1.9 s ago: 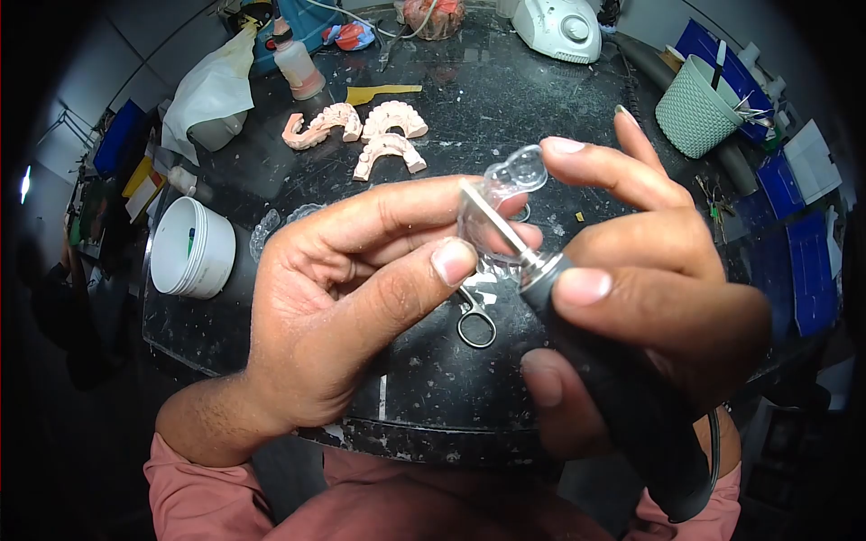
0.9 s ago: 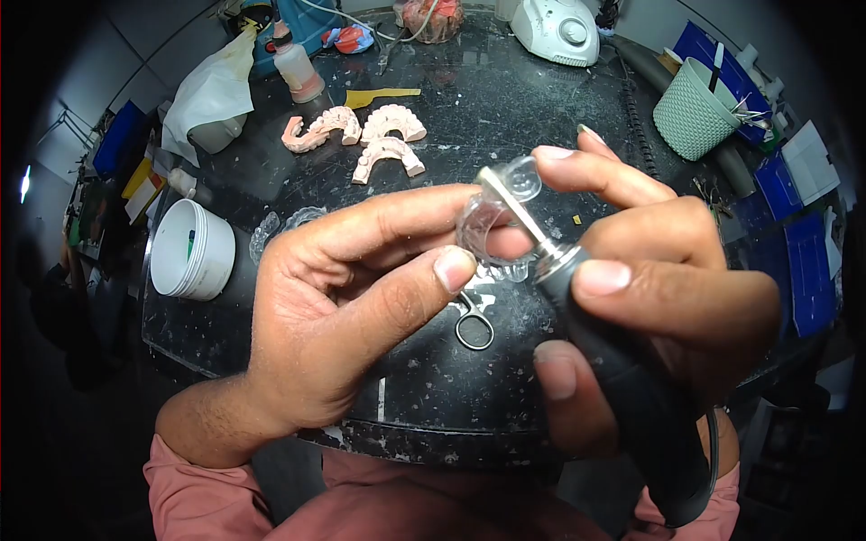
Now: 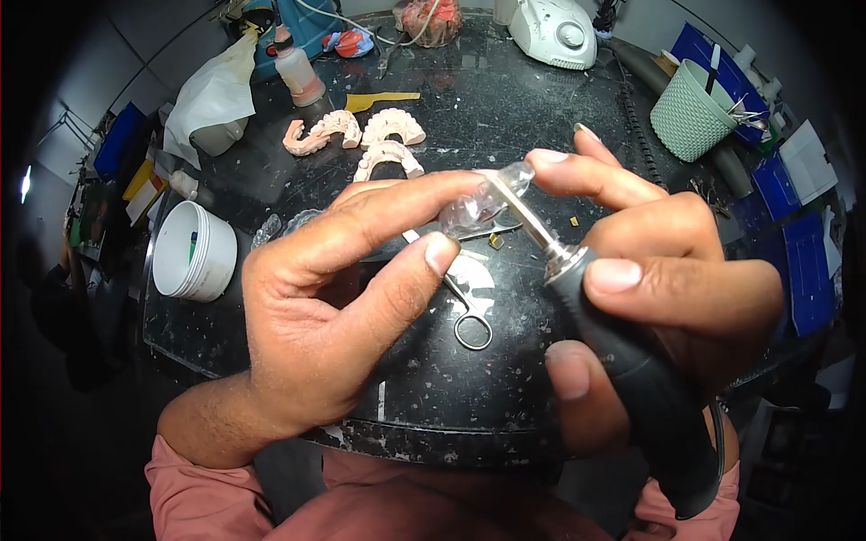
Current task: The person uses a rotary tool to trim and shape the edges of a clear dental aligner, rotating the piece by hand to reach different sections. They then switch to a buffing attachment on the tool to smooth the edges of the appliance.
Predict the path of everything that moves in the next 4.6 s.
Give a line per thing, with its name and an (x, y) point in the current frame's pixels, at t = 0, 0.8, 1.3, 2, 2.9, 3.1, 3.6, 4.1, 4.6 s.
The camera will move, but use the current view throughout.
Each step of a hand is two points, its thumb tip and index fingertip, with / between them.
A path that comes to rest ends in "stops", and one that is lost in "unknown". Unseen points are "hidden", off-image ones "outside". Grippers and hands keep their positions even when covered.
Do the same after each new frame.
clear dental aligner: (480, 206) (507, 251) (497, 288) (503, 257) (489, 228) (485, 227) (480, 226) (478, 228) (480, 240)
dark gray rotary handpiece: (632, 365) (694, 272) (648, 300) (627, 339) (588, 373) (589, 376) (593, 382) (606, 383) (610, 376)
left hand: (435, 255)/(459, 183) (477, 302)/(509, 237) (471, 266)/(513, 257) (483, 271)/(507, 199) (458, 264)/(485, 200) (458, 264)/(486, 199) (458, 261)/(481, 188) (461, 265)/(479, 198) (461, 266)/(487, 221)
right hand: (515, 388)/(608, 263) (583, 224)/(631, 131) (524, 271)/(580, 139) (515, 355)/(551, 229) (491, 377)/(584, 289) (496, 379)/(577, 295) (495, 405)/(613, 311) (505, 398)/(595, 302) (498, 404)/(590, 295)

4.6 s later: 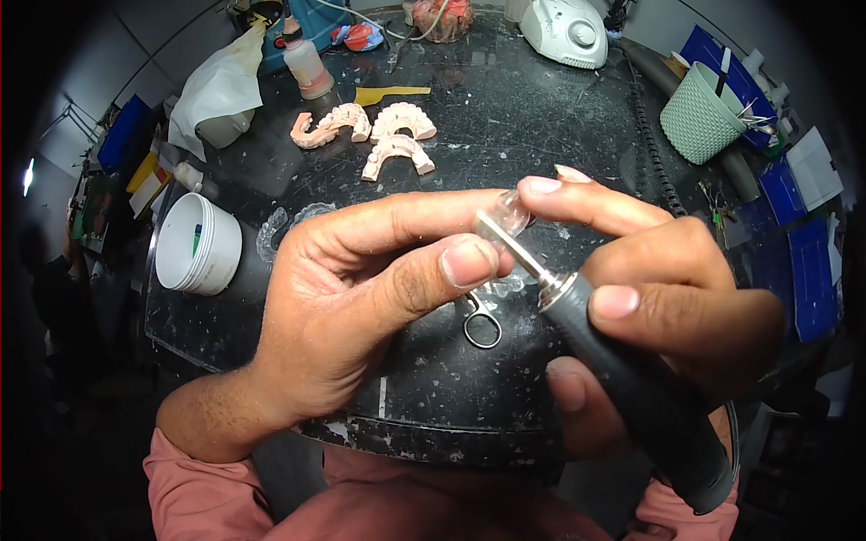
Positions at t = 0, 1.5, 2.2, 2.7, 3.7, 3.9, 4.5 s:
clear dental aligner: (501, 237) (497, 221) (496, 220) (495, 229) (496, 233) (498, 236) (486, 206)
dark gray rotary handpiece: (633, 379) (648, 378) (665, 377) (646, 386) (633, 395) (630, 397) (632, 364)
left hand: (484, 263)/(505, 218) (472, 263)/(494, 206) (462, 271)/(476, 203) (479, 292)/(483, 207) (489, 285)/(486, 198) (492, 290)/(483, 198) (457, 262)/(430, 190)
right hand: (517, 406)/(617, 296) (547, 336)/(586, 306) (569, 337)/(606, 315) (529, 409)/(640, 289) unknown

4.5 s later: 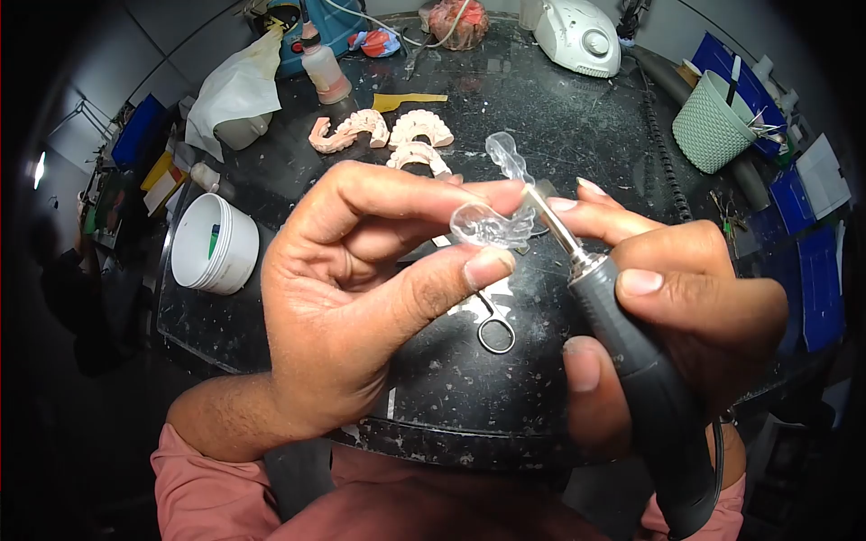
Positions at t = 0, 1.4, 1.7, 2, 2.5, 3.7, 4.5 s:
clear dental aligner: (505, 216) (499, 203) (501, 206) (502, 206) (502, 205) (516, 208) (482, 200)
dark gray rotary handpiece: (639, 368) (655, 355) (656, 348) (656, 348) (640, 366) (629, 368) (600, 382)
left hand: (477, 269)/(452, 200) (428, 205)/(452, 159) (427, 208)/(456, 155) (425, 201)/(455, 142) (438, 238)/(455, 158) (471, 257)/(454, 172) (463, 280)/(454, 232)
right hand: (539, 376)/(641, 280) (560, 362)/(646, 260) (560, 353)/(649, 246) (555, 356)/(644, 250) (534, 366)/(622, 269) (516, 370)/(607, 285) (492, 395)/(579, 307)

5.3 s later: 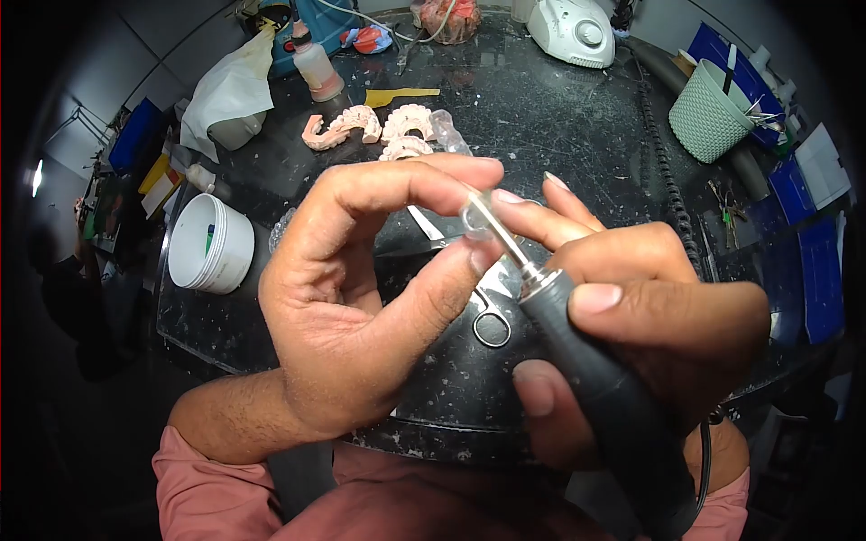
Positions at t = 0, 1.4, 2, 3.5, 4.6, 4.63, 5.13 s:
clear dental aligner: (470, 192) (506, 235) (523, 228) (486, 217) (490, 223) (490, 223) (480, 230)
dark gray rotary handpiece: (602, 381) (596, 398) (628, 383) (673, 341) (689, 334) (690, 330) (660, 347)
left hand: (464, 258)/(454, 195) (488, 273)/(472, 174) (477, 246)/(449, 160) (448, 239)/(477, 189) (457, 253)/(474, 207) (456, 250)/(475, 205) (438, 214)/(485, 181)
right hand: (479, 413)/(584, 292) (500, 379)/(573, 338) (515, 357)/(609, 306) (585, 417)/(676, 254) (605, 385)/(684, 235) (600, 385)/(682, 234) (561, 400)/(659, 253)

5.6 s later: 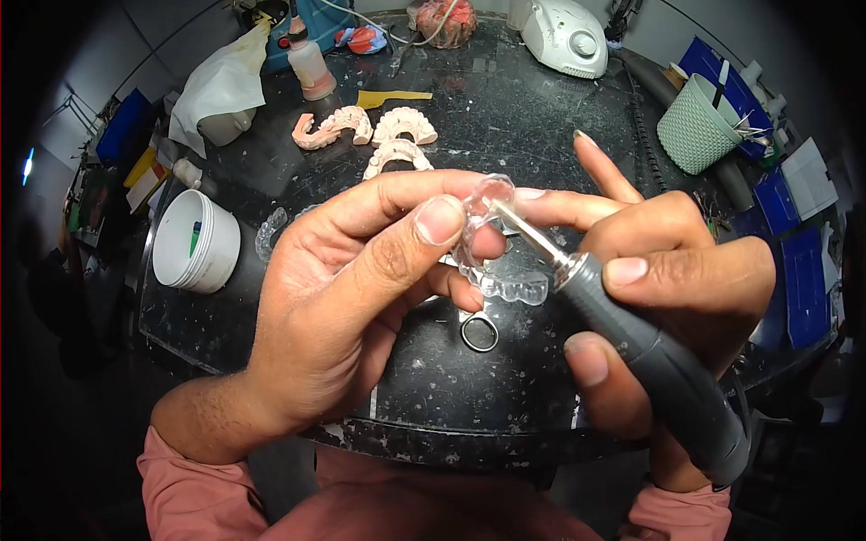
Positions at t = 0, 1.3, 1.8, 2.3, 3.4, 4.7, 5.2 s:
clear dental aligner: (480, 248) (490, 218) (492, 223) (485, 247) (478, 260) (509, 280) (489, 199)
dark gray rotary handpiece: (649, 349) hidden hidden (652, 354) (642, 342) (651, 311) (638, 316)
left hand: (434, 195)/(484, 184) (436, 228)/(492, 185) (441, 226)/(487, 197) (444, 213)/(479, 190) (422, 192)/(466, 191) (457, 206)/(510, 241) (406, 187)/(489, 195)

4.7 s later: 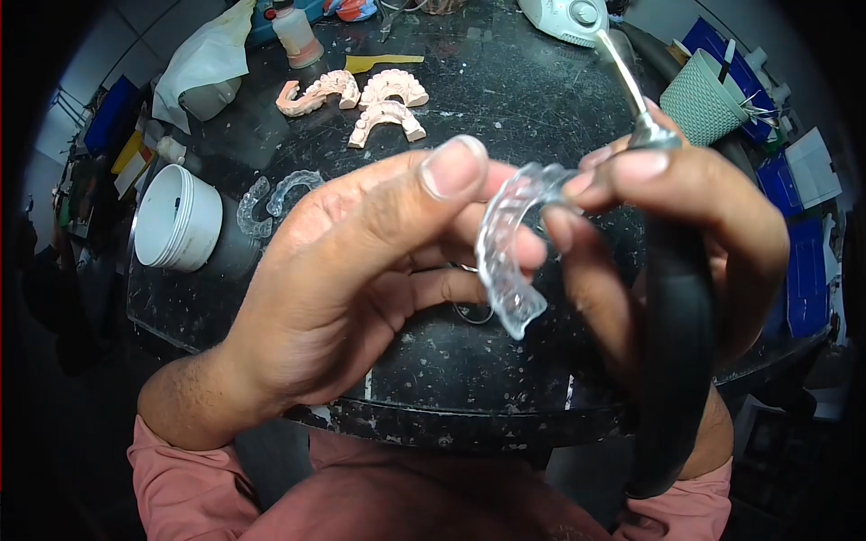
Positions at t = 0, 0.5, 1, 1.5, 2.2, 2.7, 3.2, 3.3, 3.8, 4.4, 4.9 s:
clear dental aligner: (507, 237) (483, 146) (486, 151) (484, 147) (480, 153) (481, 153) (484, 158) (483, 161) (479, 162) (485, 181) (484, 180)
dark gray rotary handpiece: (674, 277) (663, 280) (633, 288) (642, 286) (649, 291) (670, 285) (663, 281) (660, 266) (657, 265) (666, 279) (666, 295)
left hand: (444, 145)/(508, 196) (386, 130)/(483, 144) (376, 137)/(485, 136) (383, 135)/(479, 137) (387, 138)/(488, 140) (386, 128)/(478, 149) (395, 128)/(472, 150) (407, 136)/(484, 158) (405, 133)/(477, 156) (423, 140)/(470, 154) (416, 136)/(463, 125)
right hand: (554, 219)/(642, 148) (601, 252)/(672, 115) (541, 282)/(628, 191) (548, 271)/(645, 171) (537, 325)/(629, 193) (572, 362)/(634, 207) (568, 365)/(615, 218) (564, 312)/(616, 176) (554, 419)/(626, 201) (555, 388)/(610, 221) (570, 382)/(637, 215)

